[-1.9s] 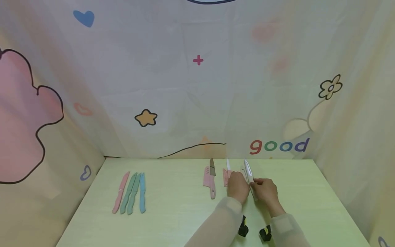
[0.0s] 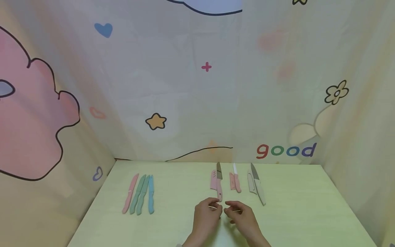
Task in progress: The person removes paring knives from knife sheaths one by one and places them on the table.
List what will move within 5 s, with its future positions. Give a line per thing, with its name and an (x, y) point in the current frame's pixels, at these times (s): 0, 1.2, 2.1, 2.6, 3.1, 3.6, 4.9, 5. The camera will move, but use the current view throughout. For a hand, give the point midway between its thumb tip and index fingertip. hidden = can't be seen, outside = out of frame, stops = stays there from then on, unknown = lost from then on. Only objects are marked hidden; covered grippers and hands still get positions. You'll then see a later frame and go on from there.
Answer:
blue-handled paring knife: (151, 198) (151, 198) (151, 198) (151, 197) (153, 197) (155, 199) (176, 205) (178, 205)
blue knife sheath: (151, 184) (151, 184) (151, 184) (152, 184) (153, 185) (155, 186) (172, 188) (176, 188)
left hand: (220, 198) (177, 202) (155, 194) (155, 193) (155, 192) (156, 194) (178, 200) (180, 200)
right hand: (224, 200) (195, 204) (169, 198) (162, 198) (160, 199) (163, 200) (178, 198) (180, 198)

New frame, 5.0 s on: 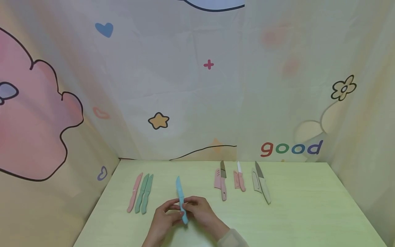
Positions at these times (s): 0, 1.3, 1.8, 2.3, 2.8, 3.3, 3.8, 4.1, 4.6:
blue-handled paring knife: (182, 204) (209, 214) (216, 218) (221, 220) stops
blue knife sheath: (180, 187) (207, 194) (215, 197) (220, 199) stops
left hand: (184, 200) (206, 191) (216, 191) (221, 192) stops
right hand: (184, 198) (209, 206) (216, 210) (219, 214) stops

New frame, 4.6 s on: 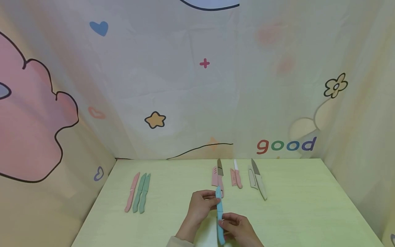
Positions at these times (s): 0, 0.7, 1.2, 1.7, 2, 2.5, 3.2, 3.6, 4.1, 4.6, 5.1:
blue-handled paring knife: (220, 219) (220, 219) (220, 219) (219, 220) (220, 222) (219, 224) (218, 227) (218, 228) (217, 230) (217, 232) (220, 229)
blue knife sheath: (219, 198) (218, 198) (219, 197) (218, 197) (218, 198) (217, 198) (216, 197) (216, 196) (215, 195) (210, 192) (210, 196)
left hand: (219, 191) (219, 191) (219, 191) (218, 190) (218, 191) (218, 191) (216, 188) (216, 189) (215, 188) (211, 185) (211, 189)
right hand: (218, 213) (218, 213) (218, 213) (218, 215) (218, 217) (218, 219) (217, 225) (216, 226) (216, 229) (216, 231) (218, 228)

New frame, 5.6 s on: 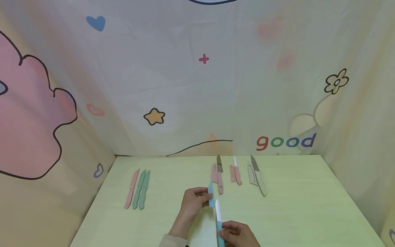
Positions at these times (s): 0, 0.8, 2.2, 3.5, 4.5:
blue-handled paring knife: (220, 224) (222, 221) (224, 216) (216, 211) (203, 191)
blue knife sheath: (211, 195) (215, 202) (218, 214) (211, 209) (198, 190)
left hand: (212, 188) (215, 194) (219, 205) (211, 199) (198, 185)
right hand: (218, 223) (221, 218) (223, 212) (215, 206) (203, 187)

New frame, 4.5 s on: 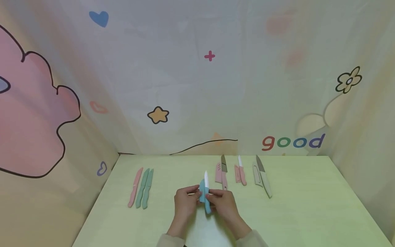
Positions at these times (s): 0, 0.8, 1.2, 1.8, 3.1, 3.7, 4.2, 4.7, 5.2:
blue-handled paring knife: (207, 191) (202, 181) (201, 179) (201, 175) (202, 170) stops
blue knife sheath: (202, 191) (196, 180) (197, 178) (197, 175) (199, 172) stops
left hand: (202, 185) (196, 176) (195, 173) (196, 171) (198, 169) (195, 169) (192, 170) (186, 176) (170, 178)
right hand: (207, 188) (203, 178) (203, 176) (202, 173) (202, 170) (204, 169) (201, 169) (192, 173) (182, 181)

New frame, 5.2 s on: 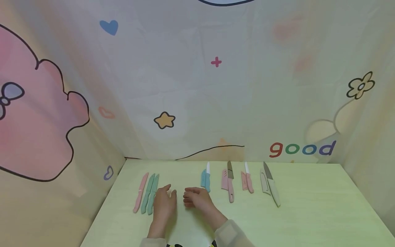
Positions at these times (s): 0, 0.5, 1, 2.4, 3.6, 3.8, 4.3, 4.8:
green sheathed paring knife: (152, 193) (152, 193) (154, 183) (159, 190) (166, 198) (170, 198) (180, 198) (187, 198)
left hand: (175, 184) (166, 181) (164, 182) (163, 184) (168, 187) (172, 187) (181, 187) (188, 187)
right hand: (187, 186) (177, 189) (170, 190) (167, 191) (174, 192) (175, 193) (182, 195) (190, 196)

